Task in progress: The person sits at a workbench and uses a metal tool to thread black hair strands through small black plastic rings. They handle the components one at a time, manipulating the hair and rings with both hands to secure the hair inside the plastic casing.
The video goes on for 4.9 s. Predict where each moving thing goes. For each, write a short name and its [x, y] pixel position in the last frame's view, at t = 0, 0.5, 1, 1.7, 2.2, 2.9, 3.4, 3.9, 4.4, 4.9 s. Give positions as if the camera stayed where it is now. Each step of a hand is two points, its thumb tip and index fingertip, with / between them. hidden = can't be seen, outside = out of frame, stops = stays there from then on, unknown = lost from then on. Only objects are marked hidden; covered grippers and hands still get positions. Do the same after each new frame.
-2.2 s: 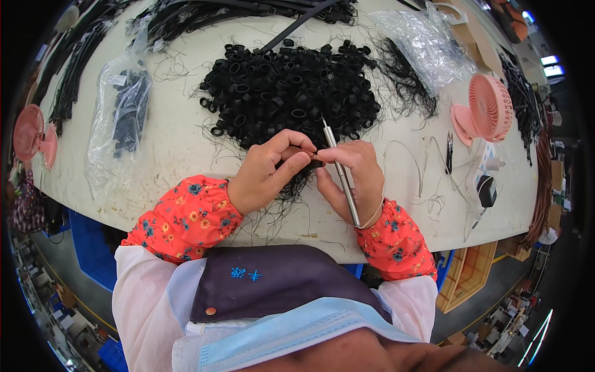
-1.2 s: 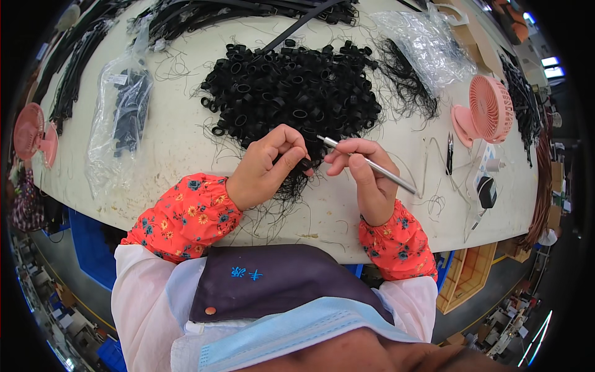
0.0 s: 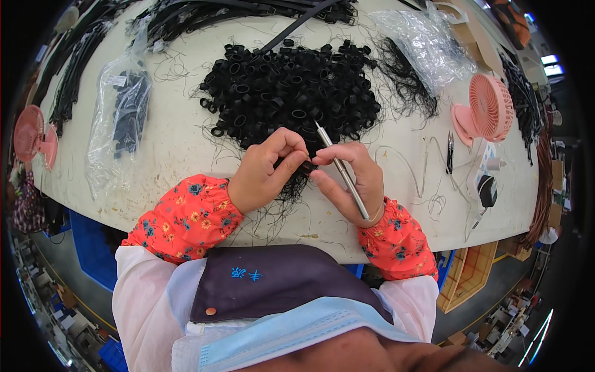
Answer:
silver pen-shaped metal tool: [343, 172] [356, 159] [357, 160] [368, 165] [371, 166] [352, 166] [348, 168] [371, 164] [375, 164] [387, 158]
small black ring: [307, 166] [320, 153] [306, 147] [304, 147] [304, 147] [322, 161] [312, 159] [306, 150] [306, 147] hidden
left hand: [302, 154]/[300, 152] [306, 158]/[308, 149] [299, 145]/[298, 145] [297, 144]/[298, 145] [299, 145]/[298, 147] [296, 149]/[303, 135] [307, 158]/[306, 161] [300, 145]/[300, 151] [297, 143]/[298, 147] [293, 154]/[297, 154]
right hand: [320, 170]/[325, 153] [329, 162]/[337, 141] [338, 156]/[338, 137] [351, 161]/[334, 155] [356, 163]/[339, 155] [322, 172]/[329, 148] [322, 170]/[329, 148] [357, 160]/[338, 156] [363, 159]/[344, 155] [382, 150]/[359, 146]

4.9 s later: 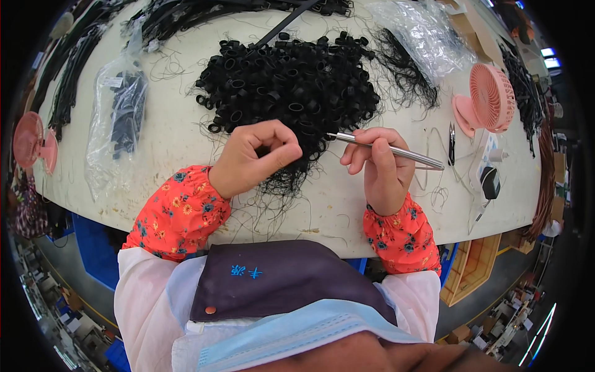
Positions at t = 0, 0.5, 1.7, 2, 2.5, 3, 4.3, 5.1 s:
silver pen-shaped metal tool: [388, 150] [386, 151] [353, 162] [351, 163] [341, 165] [373, 153] [350, 162] [340, 173]
small black ring: hidden hidden [323, 155] [319, 159] [308, 161] [305, 159] [320, 150] [312, 161]
left hand: [291, 147]/[296, 148] [297, 163]/[295, 156] [300, 152]/[310, 132] [303, 161]/[308, 152] [301, 151]/[300, 149] [298, 148]/[297, 145] [292, 140]/[292, 136] [303, 153]/[306, 150]
right hand: [382, 142]/[359, 138] [380, 143]/[357, 139] [327, 160]/[333, 144] [325, 163]/[329, 146] [319, 165]/[321, 146] [360, 149]/[337, 151] [329, 161]/[333, 141] [323, 166]/[320, 155]

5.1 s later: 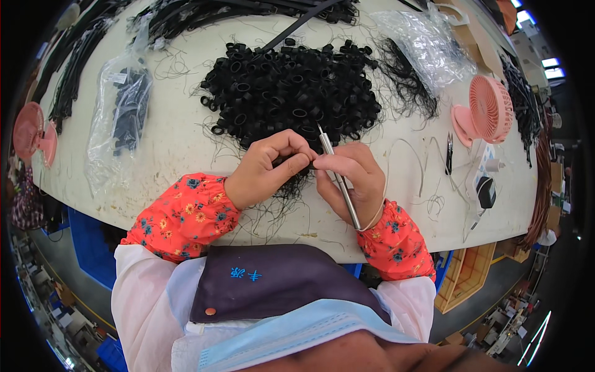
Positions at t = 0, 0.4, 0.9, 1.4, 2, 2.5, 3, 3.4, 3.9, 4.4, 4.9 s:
silver pen-shaped metal tool: [340, 179] [374, 160] [364, 163] [367, 163] [362, 161] [350, 171] [349, 166] [377, 164] [376, 164] [348, 169] [347, 173]
small black ring: [313, 166] [302, 165] [303, 167] [302, 166] [328, 149] [317, 159] [315, 155] [307, 147] [309, 151] [318, 162] [318, 166]
left hand: [305, 158]/[308, 156] [300, 152]/[300, 152] [300, 154]/[299, 152] [300, 152]/[300, 151] [297, 149]/[302, 139] [312, 170]/[308, 172] [308, 163]/[306, 154] [303, 152]/[301, 149] [304, 155]/[302, 152] [302, 168]/[309, 155] [313, 173]/[321, 157]
right hand: [324, 171]/[322, 161] [355, 157]/[338, 149] [348, 161]/[329, 156] [348, 162]/[333, 154] [333, 158]/[344, 138] [323, 168]/[334, 150] [324, 166]/[332, 142] [364, 159]/[346, 152] [363, 159]/[344, 154] [317, 173]/[324, 150] [322, 176]/[328, 157]

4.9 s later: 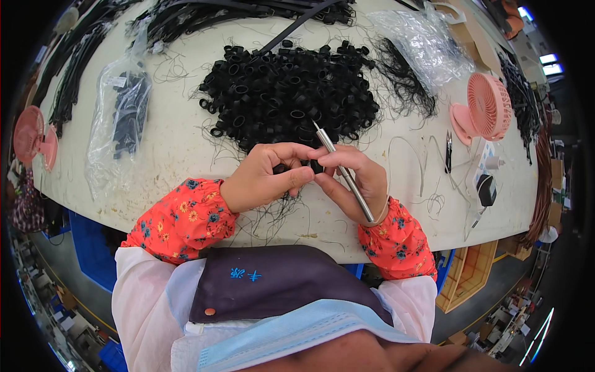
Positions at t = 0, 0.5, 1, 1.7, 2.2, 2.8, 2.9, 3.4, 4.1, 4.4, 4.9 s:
silver pen-shaped metal tool: [345, 173] [365, 162] [371, 161] [385, 155] [383, 158] [351, 168] [362, 162] [352, 171] [337, 175] [377, 159] [367, 162]
small black ring: [316, 166] [305, 149] [306, 150] hidden hidden hidden hidden hidden hidden hidden hidden
small black ring: hidden hidden hidden hidden [302, 160] [325, 159] [333, 154] [318, 165] [308, 166] [303, 165] [303, 167]
left hand: [311, 173]/[319, 157] [299, 149]/[296, 152] [301, 150]/[298, 151] [270, 128]/[270, 121] [292, 165]/[296, 154] [302, 161]/[308, 152] [294, 145]/[306, 140] [305, 171]/[316, 151] [300, 157]/[302, 155] stops
right hand: [320, 176]/[326, 157] [348, 156]/[340, 142] [356, 159]/[338, 155] [381, 146]/[357, 146] [370, 152]/[351, 147] [325, 167]/[333, 151] [332, 161]/[343, 143] [323, 170]/[332, 154] [319, 169]/[321, 155] [362, 155]/[341, 153] [352, 160]/[332, 158]

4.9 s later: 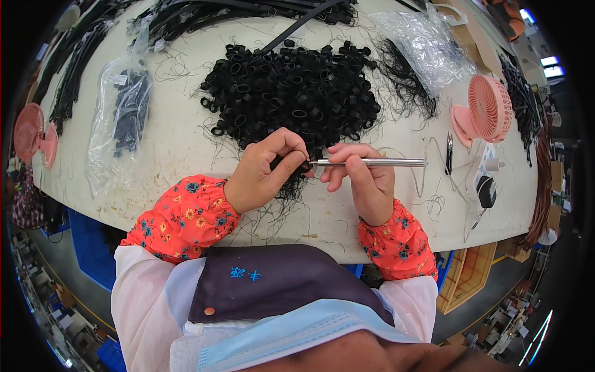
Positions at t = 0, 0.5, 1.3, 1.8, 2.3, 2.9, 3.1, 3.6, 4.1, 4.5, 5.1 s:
silver pen-shaped metal tool: [368, 163] [367, 168] [342, 181] [372, 161] [354, 169] [335, 177] [348, 170] [359, 167] [354, 169] [350, 169] [377, 165]
small black ring: [304, 167] [304, 165] [313, 166] [304, 167] [304, 167] [307, 167] [316, 161] [325, 152] [316, 160] [315, 156] [308, 151]
left hand: [301, 155]/[301, 155] [301, 154]/[301, 153] [305, 160]/[309, 157] [300, 154]/[301, 155] [300, 155]/[301, 154] [301, 155]/[302, 151] [300, 158]/[303, 152] [301, 156]/[308, 133] [312, 171]/[306, 170] [306, 162]/[304, 156] [302, 157]/[299, 151]
right hand: [354, 161]/[333, 158] [337, 167]/[333, 152] [323, 172]/[326, 159] [355, 159]/[337, 156] unknown

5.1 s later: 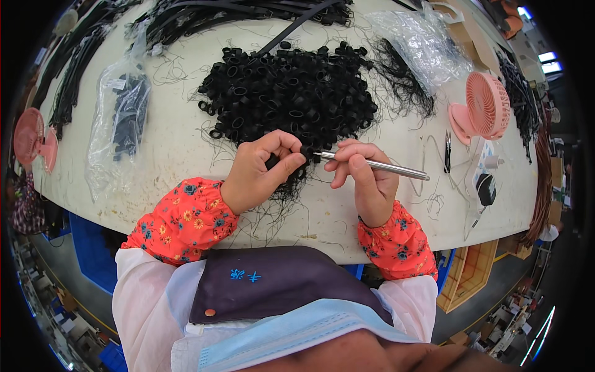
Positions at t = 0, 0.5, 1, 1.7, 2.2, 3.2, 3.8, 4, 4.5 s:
silver pen-shaped metal tool: [374, 165] [361, 182] [360, 186] [348, 172] [359, 164] [349, 169] [370, 160] stops
small black ring: [306, 153] [306, 154] [306, 153] [314, 164] [332, 152] [314, 158] [303, 149] stops
left hand: [300, 159]/[297, 153] [301, 160]/[297, 154] [301, 160]/[297, 154] [297, 169]/[302, 161] [297, 152]/[302, 135] [305, 166]/[306, 154] [299, 152]/[297, 148] stops
right hand: [357, 160]/[339, 156] [336, 172]/[329, 167] [331, 176]/[326, 170] [322, 166]/[326, 151] [329, 162]/[338, 142] [319, 168]/[330, 144] [354, 155]/[341, 143] [359, 155]/[339, 153] [359, 154]/[338, 150]

